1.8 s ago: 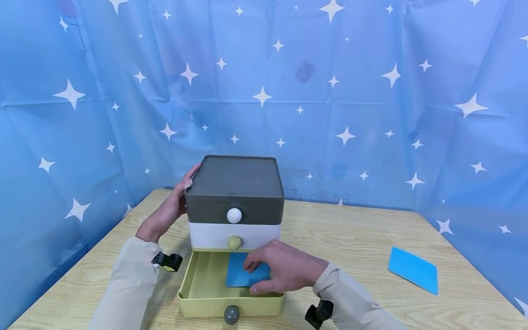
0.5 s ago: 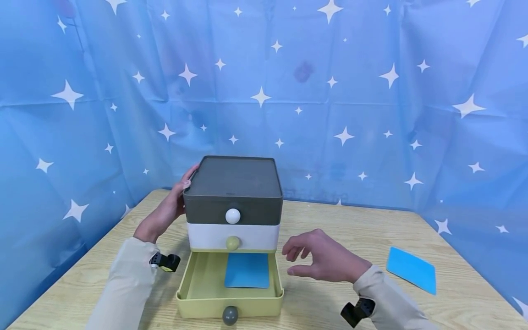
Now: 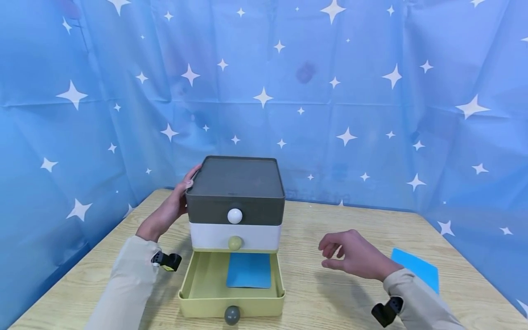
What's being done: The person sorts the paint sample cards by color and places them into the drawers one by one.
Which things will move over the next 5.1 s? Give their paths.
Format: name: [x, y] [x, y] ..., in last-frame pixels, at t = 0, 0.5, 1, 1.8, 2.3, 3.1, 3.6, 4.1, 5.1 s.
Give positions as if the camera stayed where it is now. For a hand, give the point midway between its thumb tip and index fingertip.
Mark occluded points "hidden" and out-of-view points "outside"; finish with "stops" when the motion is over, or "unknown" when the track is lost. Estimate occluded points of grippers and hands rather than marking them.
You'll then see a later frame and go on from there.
blue paint sample card: [417, 269] [417, 269] [417, 269] [413, 274] [408, 273] [387, 267] [368, 264] [353, 263] [319, 268]
right hand: [327, 259] [359, 258] [391, 261] [410, 272] [406, 271] [389, 266] [372, 265] [358, 268] [329, 275]

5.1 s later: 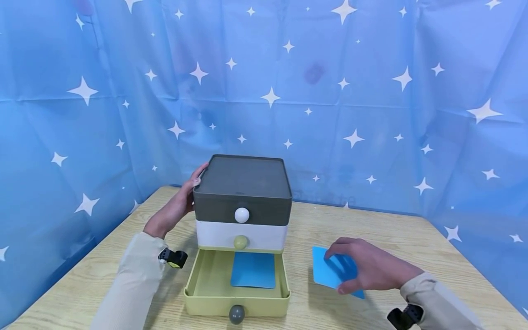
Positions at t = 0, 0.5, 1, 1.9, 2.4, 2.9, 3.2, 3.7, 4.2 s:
blue paint sample card: [337, 271] [323, 275] [307, 277] [286, 278] [270, 280] [263, 280] [260, 278] [257, 273] [257, 273]
right hand: [335, 277] [323, 282] [307, 286] [287, 287] [270, 289] [263, 288] [261, 288] [260, 285] [257, 285]

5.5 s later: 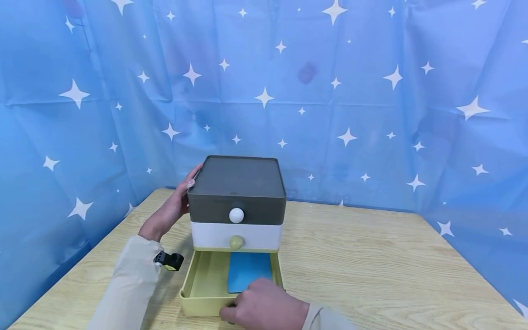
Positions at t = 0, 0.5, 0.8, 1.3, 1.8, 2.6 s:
yellow-green drawer with gray knob: [233, 289] [234, 281] [235, 275] [235, 267] [236, 263] [236, 258]
right hand: [240, 322] [241, 311] [241, 295] [244, 280] [246, 279] [246, 271]

